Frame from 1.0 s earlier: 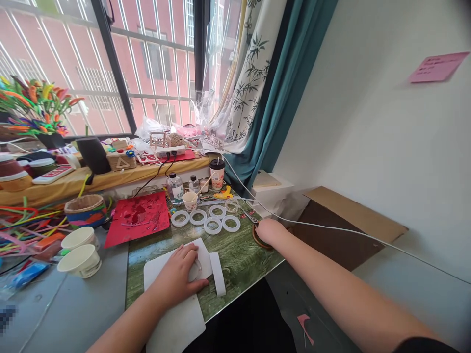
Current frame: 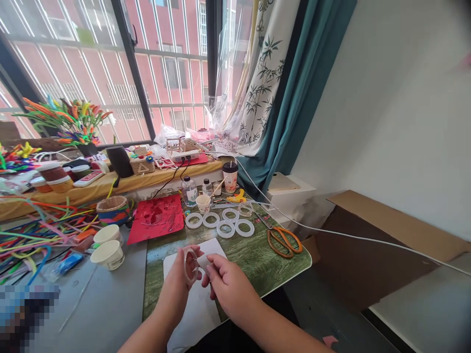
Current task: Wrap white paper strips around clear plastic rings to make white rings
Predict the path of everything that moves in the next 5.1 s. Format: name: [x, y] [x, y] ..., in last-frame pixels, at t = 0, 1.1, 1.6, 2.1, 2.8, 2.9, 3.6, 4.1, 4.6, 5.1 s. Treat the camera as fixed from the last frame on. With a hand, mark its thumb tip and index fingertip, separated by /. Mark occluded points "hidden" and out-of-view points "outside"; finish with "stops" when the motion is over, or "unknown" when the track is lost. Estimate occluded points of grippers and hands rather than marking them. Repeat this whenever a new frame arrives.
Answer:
clear plastic ring: [191, 266] [185, 266] [174, 264] [172, 265] [171, 269] [171, 268] [167, 257] [150, 261] [163, 252] [167, 254]
white paper strip: [207, 266] [190, 283] [182, 283] [179, 285] [187, 290] [190, 285] [178, 270] [158, 279] [161, 267] [163, 268]
left hand: [184, 246]/[198, 249] [193, 251]/[196, 260] [187, 250]/[190, 262] [186, 250]/[189, 259] [186, 253]/[191, 257] [185, 251]/[191, 255] [174, 245]/[177, 259] [152, 248]/[154, 260] [169, 242]/[169, 253] [170, 243]/[170, 256]
right hand: [202, 264]/[201, 274] [181, 285]/[185, 300] [173, 298]/[169, 299] [170, 291]/[172, 313] [174, 288]/[168, 288] [174, 280]/[170, 284] [166, 276]/[163, 284] [152, 272]/[141, 289] [161, 271]/[163, 289] [162, 273]/[167, 293]

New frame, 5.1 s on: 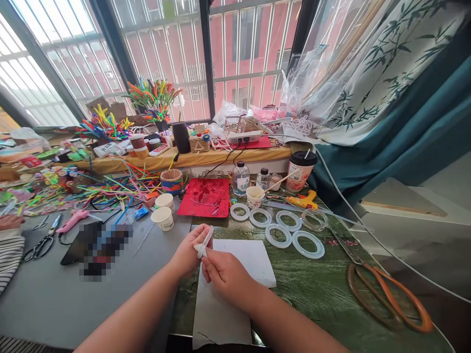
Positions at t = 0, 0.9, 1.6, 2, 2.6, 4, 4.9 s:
clear plastic ring: [207, 240] [227, 227] [222, 225] [223, 224] [219, 222] hidden [220, 234]
white paper strip: [202, 252] [224, 238] [219, 238] [220, 234] [220, 230] [216, 229] [209, 237]
left hand: [212, 229]/[210, 240] [226, 217]/[228, 230] [222, 213]/[220, 227] stops
right hand: [200, 259]/[201, 278] [216, 240]/[215, 253] [214, 241]/[213, 253] [218, 234]/[208, 239] [219, 229]/[217, 242] [215, 234]/[211, 236] [208, 242]/[196, 246]

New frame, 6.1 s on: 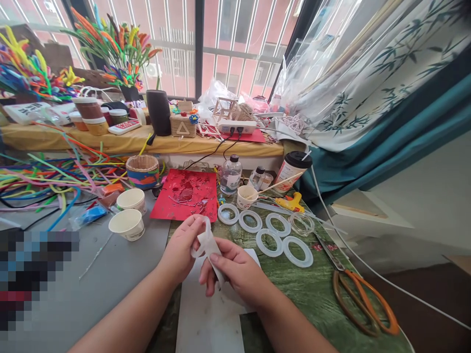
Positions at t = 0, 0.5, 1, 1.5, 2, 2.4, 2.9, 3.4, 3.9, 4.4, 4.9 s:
clear plastic ring: [200, 237] [206, 241] [208, 251] [206, 255] [204, 257] [209, 256] [208, 255] [213, 263] [210, 264] [207, 263] [202, 270]
white paper strip: [213, 255] [223, 251] [222, 256] [219, 259] [217, 260] [223, 265] [222, 264] [225, 263] [221, 264] [219, 265] [215, 267]
left hand: [204, 218]/[203, 227] [205, 222]/[203, 229] [217, 228]/[209, 238] [218, 229]/[208, 241] [214, 230]/[206, 243] [214, 230]/[207, 251] [215, 230]/[206, 249] [217, 235]/[209, 256] [217, 233]/[209, 256] [215, 230]/[208, 253] [216, 238]/[205, 259]
right hand: [210, 253]/[199, 251] [220, 237]/[211, 235] [220, 234]/[212, 251] [217, 239]/[210, 256] [216, 240]/[208, 259] [223, 243]/[207, 262] [221, 241]/[208, 260] [222, 242]/[211, 265] [216, 242]/[208, 266] [217, 243]/[207, 266] [211, 245]/[205, 271]

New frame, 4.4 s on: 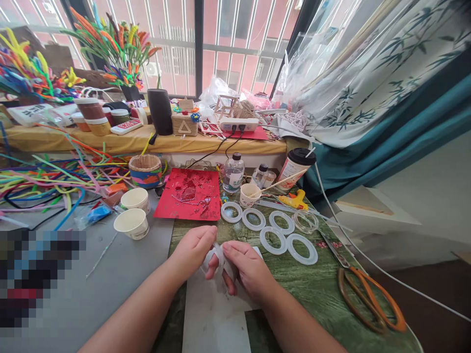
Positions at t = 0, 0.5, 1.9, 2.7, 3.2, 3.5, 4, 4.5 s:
clear plastic ring: [212, 261] [207, 268] [208, 258] [206, 246] [203, 252] [204, 253] [208, 263] [208, 265]
white paper strip: [224, 263] [220, 265] [229, 238] [219, 228] [225, 241] [217, 254] [224, 267] [222, 268]
left hand: [218, 228]/[213, 251] [220, 237]/[210, 257] [223, 227]/[216, 242] [212, 220]/[206, 231] [207, 215]/[206, 228] [213, 218]/[205, 231] [219, 228]/[215, 240] [219, 230]/[209, 253]
right hand: [221, 241]/[211, 264] [215, 244]/[210, 269] [226, 228]/[219, 235] [220, 237]/[221, 237] [220, 234]/[218, 235] [214, 242]/[209, 256] [216, 241]/[205, 254] [217, 246]/[201, 258]

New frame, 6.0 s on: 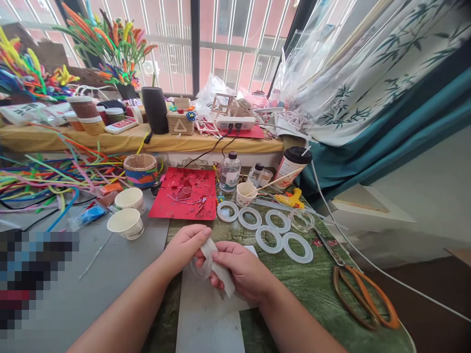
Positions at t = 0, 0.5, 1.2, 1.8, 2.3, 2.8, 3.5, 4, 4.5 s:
clear plastic ring: [202, 261] [198, 265] [201, 267] [209, 258] [205, 260] [209, 262] [211, 237] [209, 236] [213, 244]
white paper strip: [220, 270] [214, 271] [211, 265] [221, 256] [224, 260] [220, 264] [222, 245] [228, 228] [221, 226]
left hand: [213, 228]/[203, 247] [210, 228]/[202, 249] [210, 228]/[205, 250] [213, 234]/[207, 252] [210, 231]/[203, 251] [213, 234]/[204, 252] [209, 228]/[216, 224] [199, 216]/[218, 218] [205, 222]/[219, 221]
right hand: [208, 250]/[199, 258] [211, 251]/[193, 266] [211, 252]/[193, 264] [217, 240]/[211, 257] [222, 240]/[204, 253] [220, 243]/[204, 258] [214, 248]/[206, 251] [226, 233]/[216, 227] [227, 236]/[218, 213]

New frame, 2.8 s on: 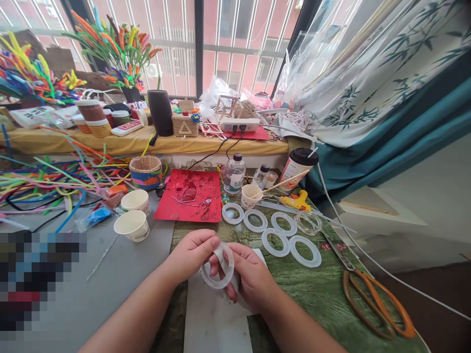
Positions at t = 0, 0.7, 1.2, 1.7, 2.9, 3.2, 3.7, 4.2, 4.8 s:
clear plastic ring: [217, 266] [219, 240] [215, 238] [220, 247] hidden hidden [215, 242] stops
white paper strip: [228, 268] [230, 248] [235, 231] [228, 229] hidden hidden [218, 226] [230, 232] [225, 224]
left hand: [220, 237]/[211, 255] [217, 230]/[222, 226] [205, 218]/[224, 220] [211, 224]/[226, 223] [221, 234]/[227, 224] [219, 233]/[220, 220] [211, 227]/[221, 221] [209, 220]/[219, 217] [224, 237]/[223, 214]
right hand: [228, 246]/[212, 261] [222, 251]/[214, 254] [233, 236]/[223, 229] [234, 238]/[225, 215] [224, 242]/[218, 217] [223, 241]/[215, 218] [221, 238]/[213, 221] [229, 226]/[219, 230] [228, 230]/[226, 234]

